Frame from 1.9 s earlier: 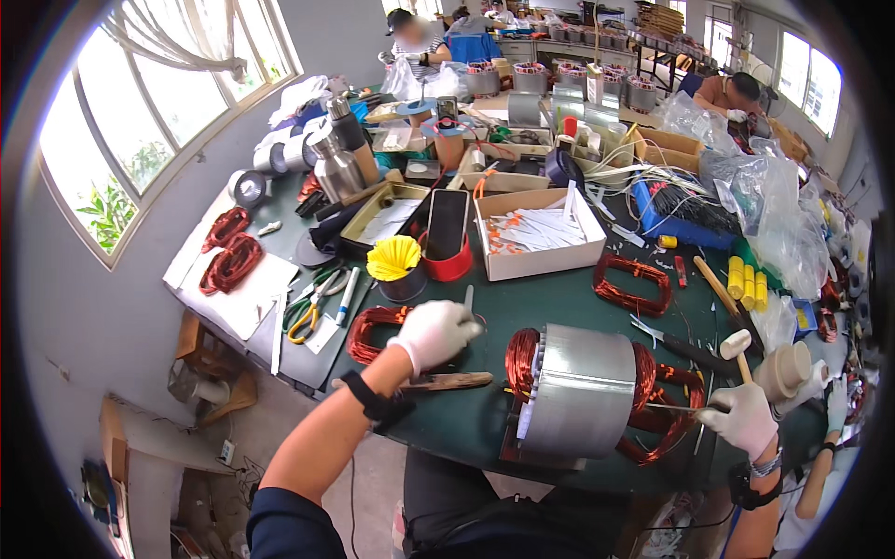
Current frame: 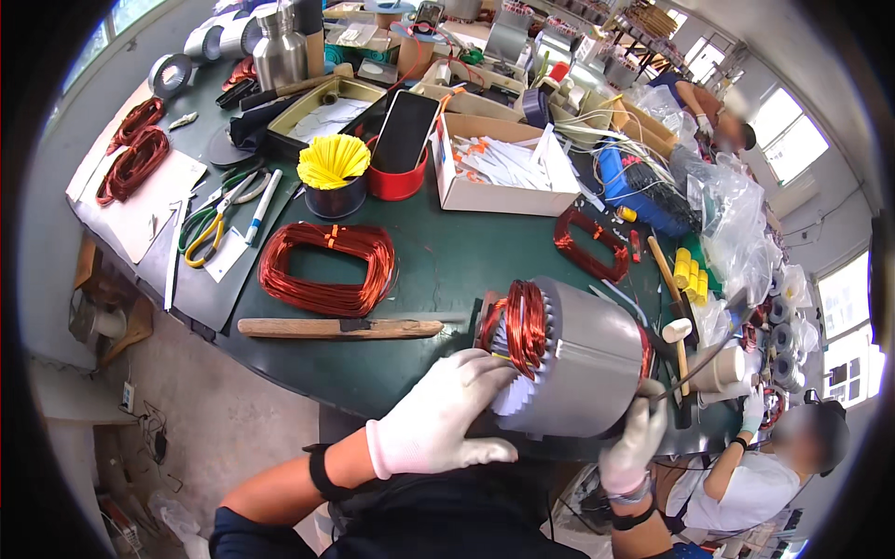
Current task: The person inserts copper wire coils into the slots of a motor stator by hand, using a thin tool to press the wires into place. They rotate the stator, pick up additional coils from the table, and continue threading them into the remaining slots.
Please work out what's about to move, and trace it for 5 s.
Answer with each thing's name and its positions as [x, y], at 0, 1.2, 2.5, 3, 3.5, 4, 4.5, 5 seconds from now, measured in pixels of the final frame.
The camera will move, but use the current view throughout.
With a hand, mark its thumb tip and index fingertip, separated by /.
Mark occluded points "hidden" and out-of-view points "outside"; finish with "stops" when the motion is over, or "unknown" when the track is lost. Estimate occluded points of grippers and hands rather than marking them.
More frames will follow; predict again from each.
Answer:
steel motor stator: [573, 359] [550, 355] stops
black-handled thin metal pressing tool: [688, 375] [530, 352] [523, 366] [514, 378] [505, 380] [505, 374] [499, 366] [495, 368]
left hand: [501, 440]/[504, 372] [479, 343]/[481, 333] [473, 352]/[482, 330] [474, 356]/[479, 335] [470, 358]/[477, 337] [477, 357]/[486, 336] [470, 357]/[478, 338] [471, 354]/[477, 337]
right hand: [646, 388]/[637, 383] [598, 403]/[594, 387] [602, 435]/[601, 413] [582, 414]/[581, 390] [602, 427]/[602, 404] [577, 407]/[579, 381] [519, 366]/[520, 339] [540, 381]/[539, 355]

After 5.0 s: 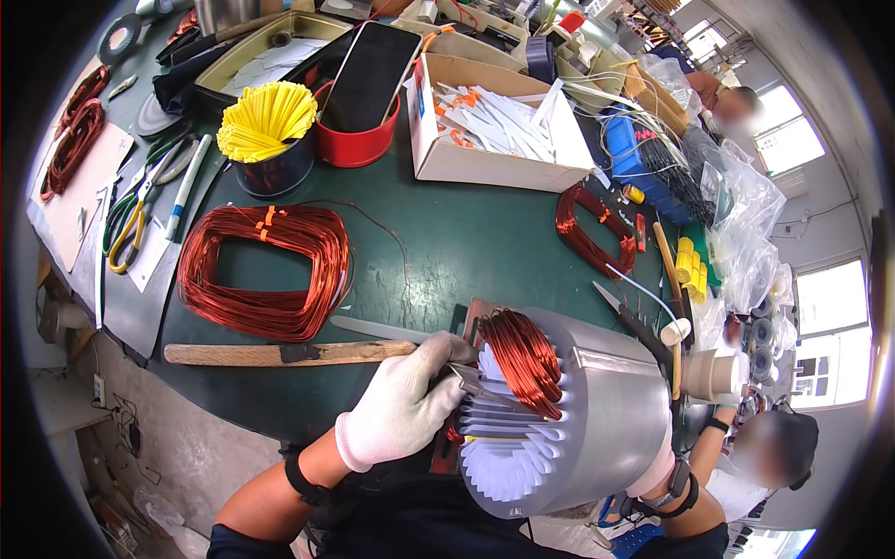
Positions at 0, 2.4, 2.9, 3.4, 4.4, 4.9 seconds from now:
black-handled thin metal pressing tool: [489, 387] [592, 420] [588, 424] [591, 399] [615, 414] [627, 422]
right hand: [543, 408]/[544, 375] [608, 431]/[634, 426] [600, 436]/[626, 436] [604, 413]/[627, 407] [623, 430]/[632, 409] [635, 468]/[651, 448]

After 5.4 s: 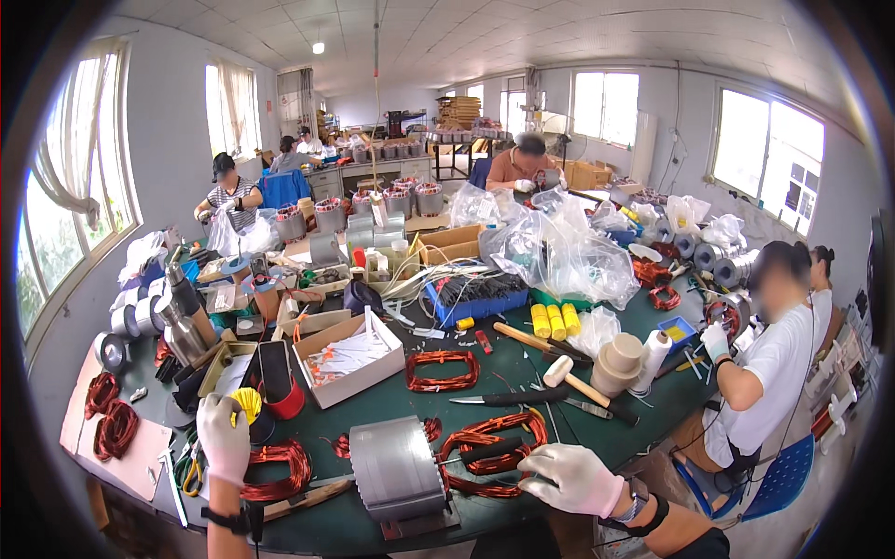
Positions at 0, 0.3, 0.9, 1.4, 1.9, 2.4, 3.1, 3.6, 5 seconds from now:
black-handled thin metal pressing tool: [496, 484] [489, 468] [473, 437] [499, 437] [520, 437] [483, 452] [543, 418] [481, 377] [557, 410]
yellow slot wedge strip: [235, 416] [461, 483] [319, 485] [366, 477] [381, 473] [358, 473] [369, 472] [370, 471] hidden
flat wooden stick: [308, 498] [308, 498] [308, 498] [308, 498] [308, 498] [308, 498] [308, 498] [287, 496] hidden
left hand: [242, 418]/[237, 416] [439, 520]/[441, 510] [300, 503]/[306, 504] [342, 488]/[342, 485] [362, 477]/[358, 476] [352, 475]/[340, 482] [352, 476]/[344, 471] [328, 473]/[328, 463] [320, 461]/[344, 457]
right hand: [525, 485]/[524, 468] [465, 506]/[452, 479] [485, 452]/[479, 435] [495, 456]/[499, 450] [505, 449]/[514, 442] [493, 455]/[517, 445] [563, 429]/[573, 435] [471, 404]/[491, 407] [574, 426]/[584, 423]

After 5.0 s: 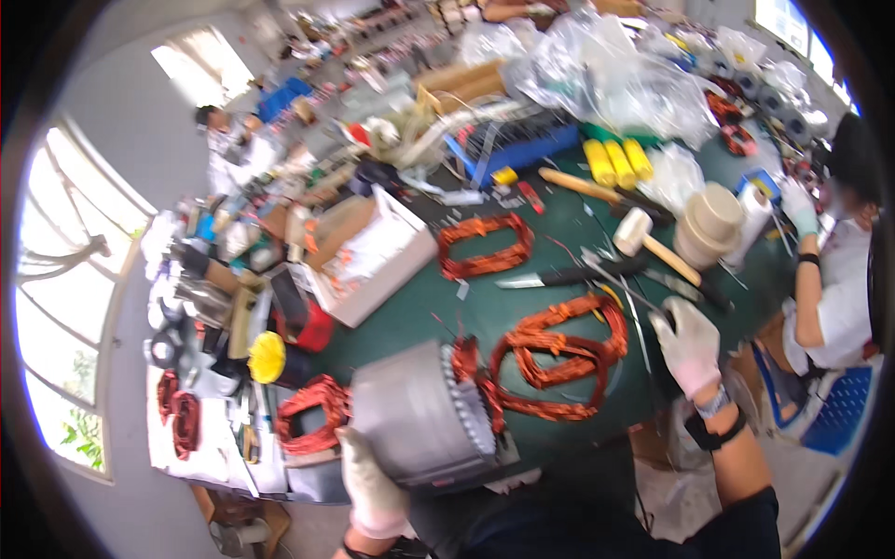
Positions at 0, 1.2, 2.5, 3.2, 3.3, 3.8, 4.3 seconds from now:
steel motor stator: [420, 414] [402, 413] [444, 431] stops
black-handled thin metal pressing tool: [636, 293] [671, 309] stops
copper wire coil with orange ties: [548, 375] [551, 377] [694, 360] [701, 365] [726, 399] [552, 397] [522, 437]
left hand: [331, 431]/[372, 401] [376, 460]/[363, 443] [536, 326]/[559, 303] [575, 290]/[565, 290] [586, 317]/[572, 340] [410, 435]/[467, 462] [409, 484]/[457, 490]
right hand: [658, 318]/[670, 313] [546, 343]/[544, 337] [672, 318]/[649, 289] [634, 299]/[623, 263] [629, 306]/[634, 267] [506, 446]/[488, 428] [489, 397]/[473, 371]

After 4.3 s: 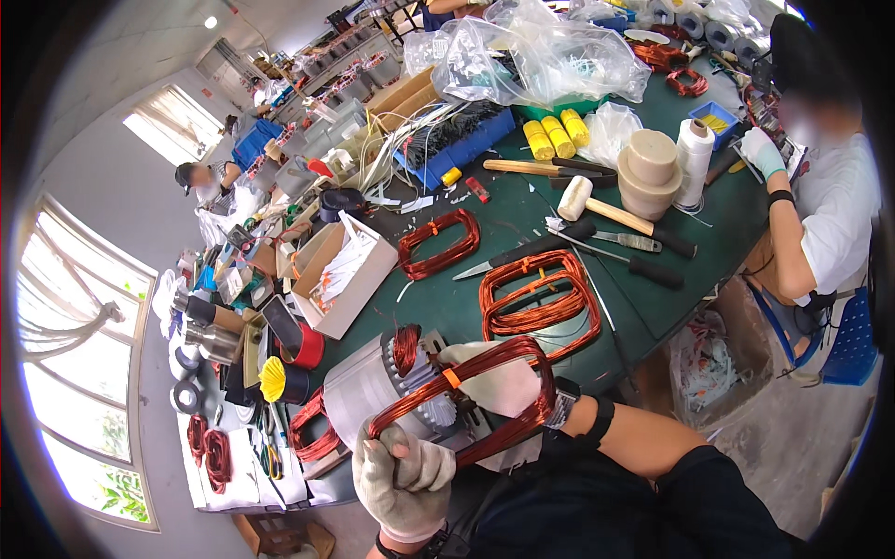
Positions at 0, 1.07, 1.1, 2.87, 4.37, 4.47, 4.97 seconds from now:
copper wire coil with orange ties: [464, 401] [459, 389] [459, 389] [422, 390] [452, 347] [451, 348] [470, 363]
left hand: [355, 443]/[398, 448] [386, 440]/[419, 438] [383, 437]/[415, 435] [354, 437]/[384, 425] [387, 359]/[381, 351] [392, 365]/[386, 354] [423, 390]/[406, 375]
right hand: [460, 375]/[441, 353] [478, 391]/[468, 377] [478, 389]/[469, 374] [532, 379]/[516, 363] [414, 398]/[407, 390] [418, 404]/[409, 398] [434, 412]/[427, 409]

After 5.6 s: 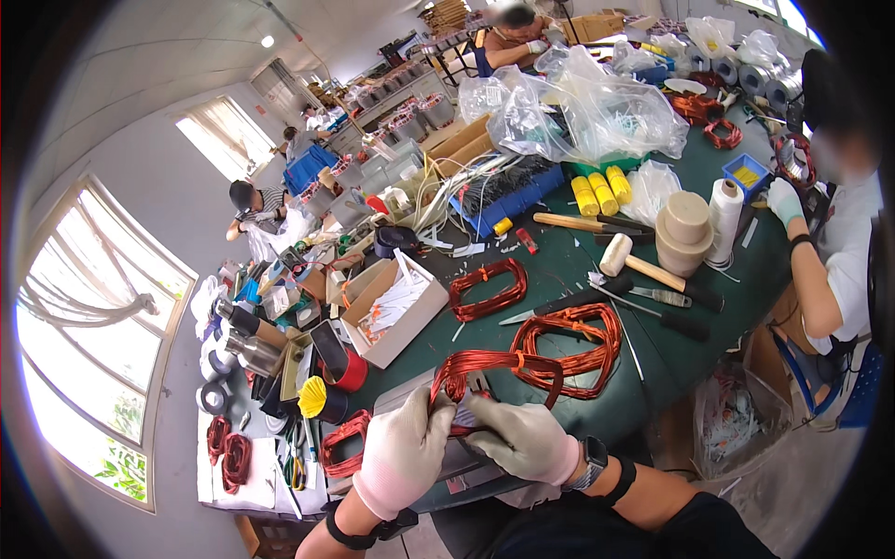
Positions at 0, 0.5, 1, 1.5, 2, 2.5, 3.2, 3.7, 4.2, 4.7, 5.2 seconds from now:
copper wire coil with orange ties: [496, 380] [507, 405] [514, 426] [508, 439] [507, 410] [479, 426] [481, 420] [475, 426] [472, 428] [471, 427] [481, 405]
left hand: [448, 407]/[442, 403] [413, 453]/[403, 446] [419, 486]/[416, 451] [414, 475]/[418, 446] [431, 454]/[440, 423] [435, 457]/[441, 427] [429, 493]/[434, 466] [429, 494]/[432, 470] [436, 487]/[438, 465] [445, 486]/[446, 467] [445, 457]/[443, 441]
right hand: [473, 443]/[467, 403] [493, 448]/[515, 370] [501, 443]/[520, 379] [490, 454]/[499, 397] [497, 434]/[469, 394] [500, 417]/[490, 404] [511, 447]/[511, 432] [503, 446]/[506, 434] [506, 450]/[503, 434] [498, 437]/[494, 399] [506, 432]/[496, 406]

